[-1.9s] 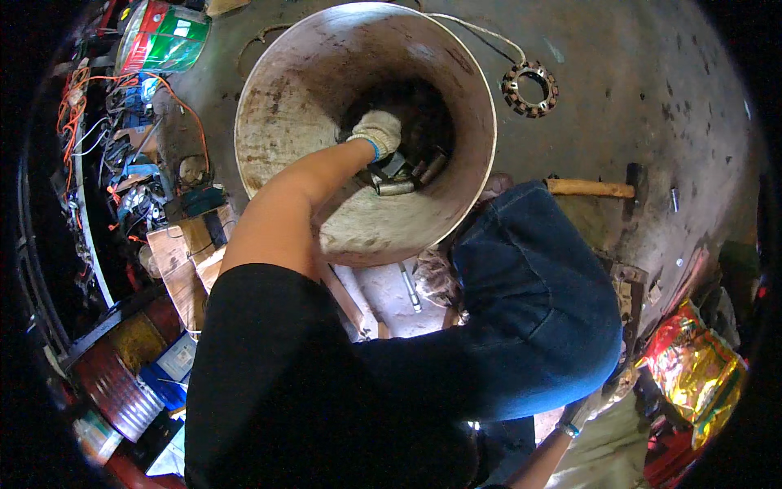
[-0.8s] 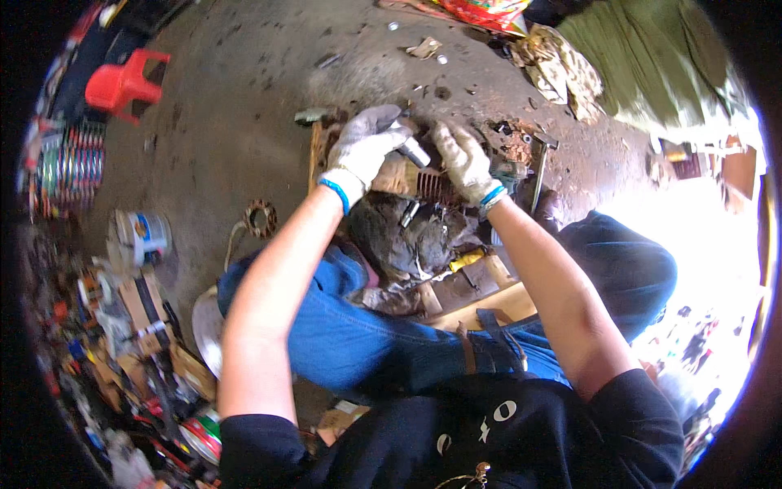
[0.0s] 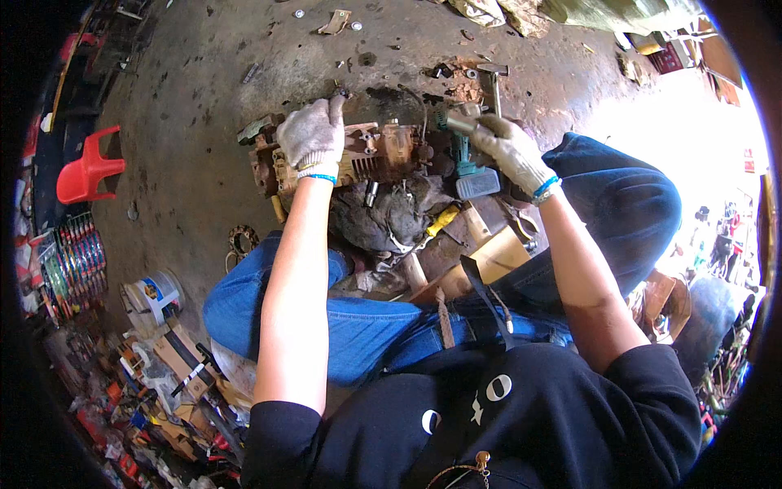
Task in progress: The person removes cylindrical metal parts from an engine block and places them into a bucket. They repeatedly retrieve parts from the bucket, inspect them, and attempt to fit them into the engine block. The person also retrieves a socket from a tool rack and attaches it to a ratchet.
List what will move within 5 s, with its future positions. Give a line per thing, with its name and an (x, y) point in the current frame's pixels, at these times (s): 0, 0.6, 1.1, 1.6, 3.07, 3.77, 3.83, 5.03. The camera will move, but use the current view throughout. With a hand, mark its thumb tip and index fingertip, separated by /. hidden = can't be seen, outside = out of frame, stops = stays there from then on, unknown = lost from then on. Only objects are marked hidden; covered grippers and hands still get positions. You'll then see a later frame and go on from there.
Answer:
silver deep socket: (462, 125) (440, 149) (445, 143) (438, 141) (367, 61) (349, 33) (353, 29) (348, 21)
rusty engine block: (348, 153) (341, 151) (338, 155) (337, 157) (315, 152) stops
left hand: (339, 97)/(323, 116) (332, 94)/(317, 111) (338, 89)/(324, 109) (361, 112)/(333, 111) (331, 99)/(333, 95) (238, 345)/(238, 343) (267, 341)/(269, 342) (314, 301)/(321, 303)
right hand: (471, 133)/(473, 119) (448, 159)/(453, 146) (451, 151)/(456, 136) (442, 142)/(445, 140) (349, 95)/(353, 71) (336, 53)/(355, 37) (339, 50)/(355, 34) (331, 48)/(351, 26)

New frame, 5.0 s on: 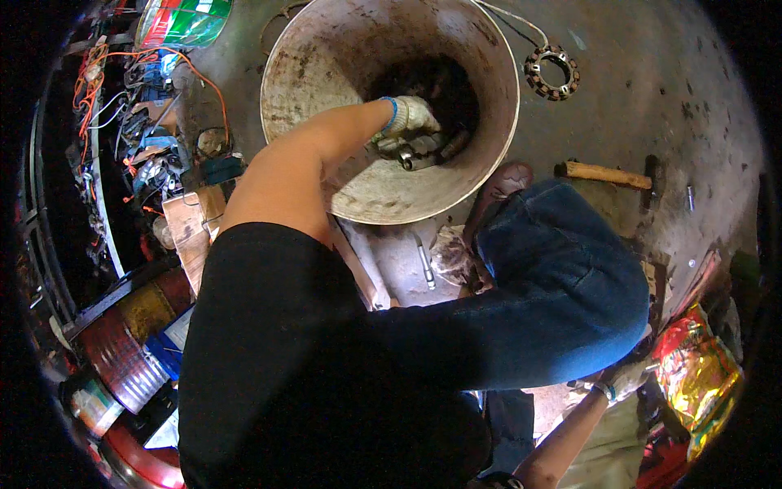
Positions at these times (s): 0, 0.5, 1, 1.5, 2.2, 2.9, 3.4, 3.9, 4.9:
silver deep socket: (651, 366) (648, 368) (641, 359) (632, 348) hidden hidden (636, 340) (634, 345) (633, 350)
wide silver deep socket: hidden hidden (531, 57) (651, 304) (624, 330) (612, 347) (554, 350) (552, 352) (539, 344)
rusty engine block: (650, 293) (650, 293) (650, 293) (650, 293) (650, 293) (650, 293) (600, 297) stops
left hand: (436, 134)/(425, 132) (411, 163)/(409, 157) (553, 106)/(587, 109) (679, 315)/(663, 331) (608, 365)/(625, 358) (609, 348)/(626, 344) (617, 345)/(622, 346) (614, 356)/(620, 352) (610, 358)/(619, 352)
right hand: (651, 348)/(651, 348) (660, 359)/(642, 360) (640, 347)/(641, 350) (628, 344)/(632, 348) (631, 360)/(642, 361) (608, 382)/(620, 381) (557, 382)/(561, 377) (554, 374)/(560, 377) (555, 373)/(543, 361)

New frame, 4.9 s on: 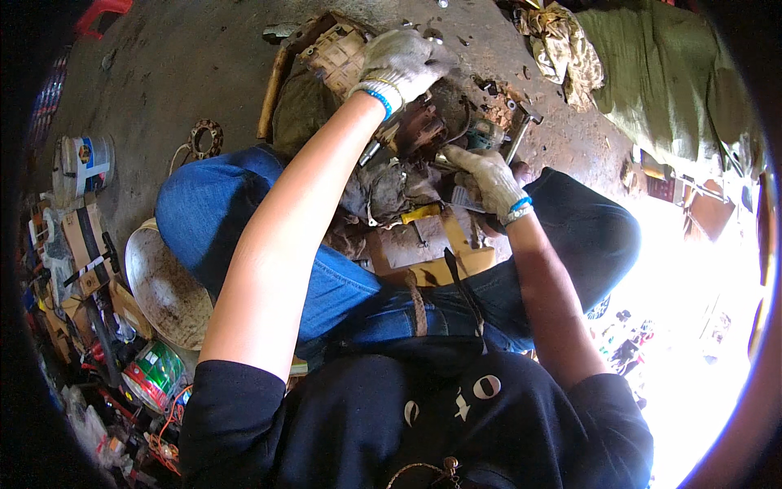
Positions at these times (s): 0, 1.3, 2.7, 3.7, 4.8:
silver deep socket: (433, 37) (410, 55) (392, 50) (399, 45) (405, 36)
wide silver deep socket: (447, 159) (460, 151) (565, 143) (542, 129) (543, 132)
rusty engine block: (376, 92) (396, 90) (389, 86) (398, 87) (406, 90)
left hand: (440, 70)/(441, 56) (432, 43)/(431, 31) (407, 40)/(414, 20) (417, 38)/(420, 19) (417, 39)/(416, 1)
right hand: (451, 151)/(449, 162) (466, 144)/(445, 150) (576, 166)/(579, 113) (552, 144)/(556, 112) (559, 147)/(551, 111)

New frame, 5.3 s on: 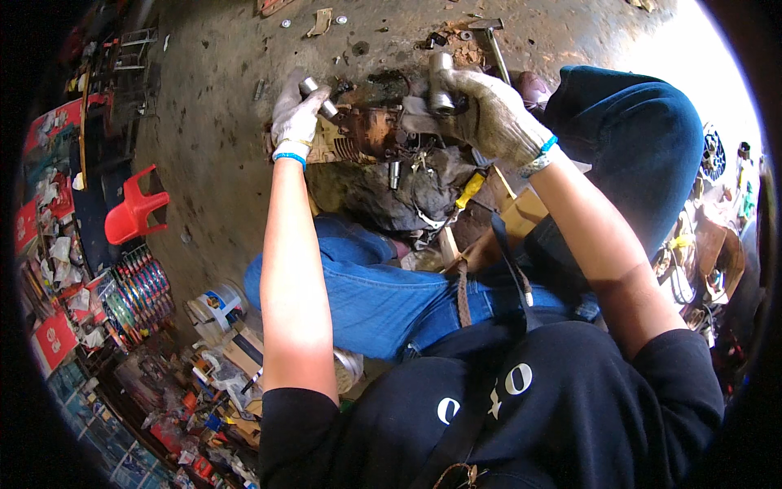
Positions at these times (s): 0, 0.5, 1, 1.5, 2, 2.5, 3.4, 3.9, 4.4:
silver deep socket: (319, 98) (324, 101) (338, 108) (337, 98) (339, 122) (334, 126) (346, 141) (348, 142) (353, 142)
wide silver deep socket: (441, 83) (441, 134) (412, 140) (412, 142) (413, 137) (404, 134) (385, 140) (392, 136) (401, 131)
rusty engine block: (343, 132) (343, 137) (342, 139) (339, 140) (332, 142) (330, 160) stops
left hand: (326, 88)/(302, 71) (334, 94)/(313, 81) (343, 96)/(327, 102) (349, 91)/(329, 98) (323, 81)/(321, 90) (316, 96)/(320, 90) (324, 110)/(337, 108) (323, 113)/(343, 109) (330, 120)/(341, 108)
right hand: (444, 75)/(429, 74) (444, 146)/(454, 131) (413, 155)/(428, 137) (405, 147)/(432, 145) (408, 141)/(437, 140) (383, 160)/(384, 150) (359, 160)/(367, 147) (367, 164)/(371, 143) (374, 155)/(377, 140)

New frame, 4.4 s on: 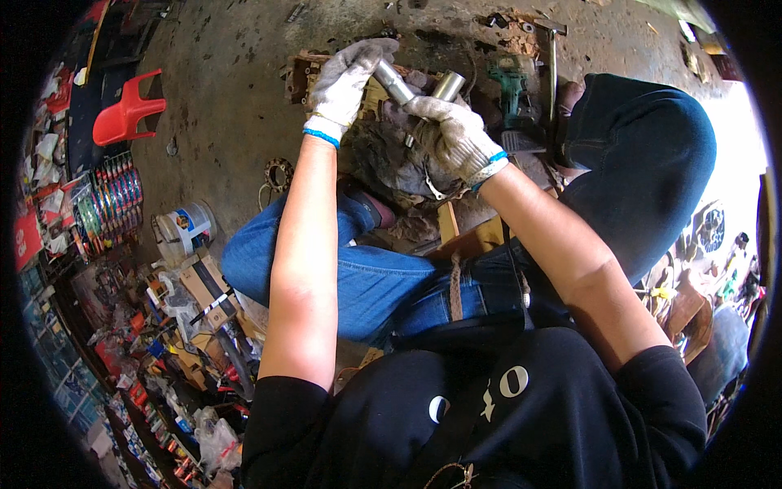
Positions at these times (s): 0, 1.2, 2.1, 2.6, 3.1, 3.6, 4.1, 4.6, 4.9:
silver deep socket: (393, 83) (399, 81) (409, 84) hidden hidden hidden hidden hidden hidden
wide silver deep socket: (447, 89) (451, 87) (437, 77) (455, 87) (471, 95) (484, 103) (485, 125) (475, 137) (470, 144)
left hand: (380, 51)/(392, 45) (378, 54)/(391, 47) (408, 50)/(413, 46) (478, 82)/(472, 88) (517, 103)/(505, 97) (224, 267)/(226, 252) (318, 241)/(324, 239) (311, 233)/(317, 237) (320, 238)/(322, 241)
right hand: (412, 103)/(417, 90) (420, 98)/(414, 97) (423, 90)/(422, 89) (456, 152)/(447, 135) (498, 120)/(490, 119) (483, 120)/(477, 122) (480, 140)/(478, 145) (488, 158)/(491, 158) (470, 166)/(471, 157)

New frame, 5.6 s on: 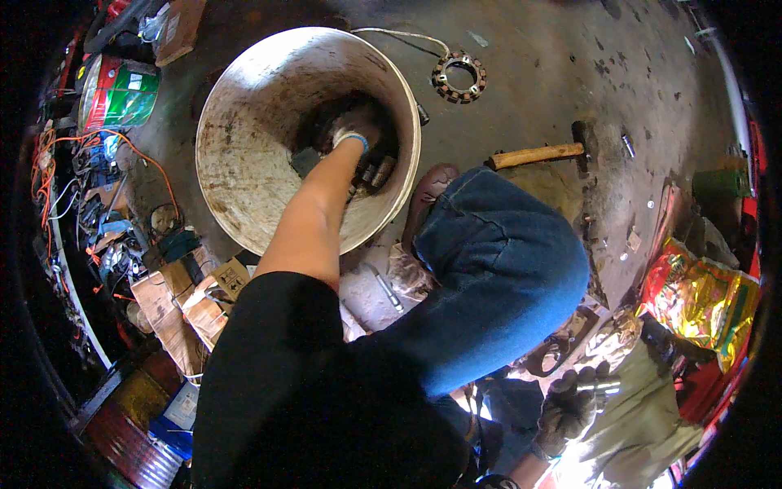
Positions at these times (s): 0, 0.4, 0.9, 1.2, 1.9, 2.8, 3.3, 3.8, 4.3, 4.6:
wide silver deep socket: (601, 386) (549, 304) hidden hidden hidden hidden hidden hidden hidden hidden
rust-stained metal socket: hidden (324, 116) (494, 162) (646, 367) (497, 384) (496, 354) (511, 347) (513, 349) (516, 348) (523, 349)
rusty engine block: (562, 340) hidden hidden hidden (545, 322) (538, 295) (537, 278) (540, 283) (544, 280) (546, 278)
left hand: (383, 125)/(374, 116) (339, 132)/(340, 98) (465, 112)/(511, 86) (669, 373)/(660, 328) (542, 320)/(584, 316) (564, 280)/(578, 281) (564, 254)/(580, 248) (569, 263)/(602, 232) (575, 260)/(606, 221) (577, 248)/(609, 224)
right hand: (580, 395)/(606, 364) (536, 375)/(520, 286) (543, 378)/(569, 291) (583, 385)/(625, 346) (490, 389)/(486, 390) (490, 362)/(490, 360) (505, 355)/(505, 356) (506, 357)/(514, 357) (510, 355)/(513, 353) (518, 356)/(524, 353)

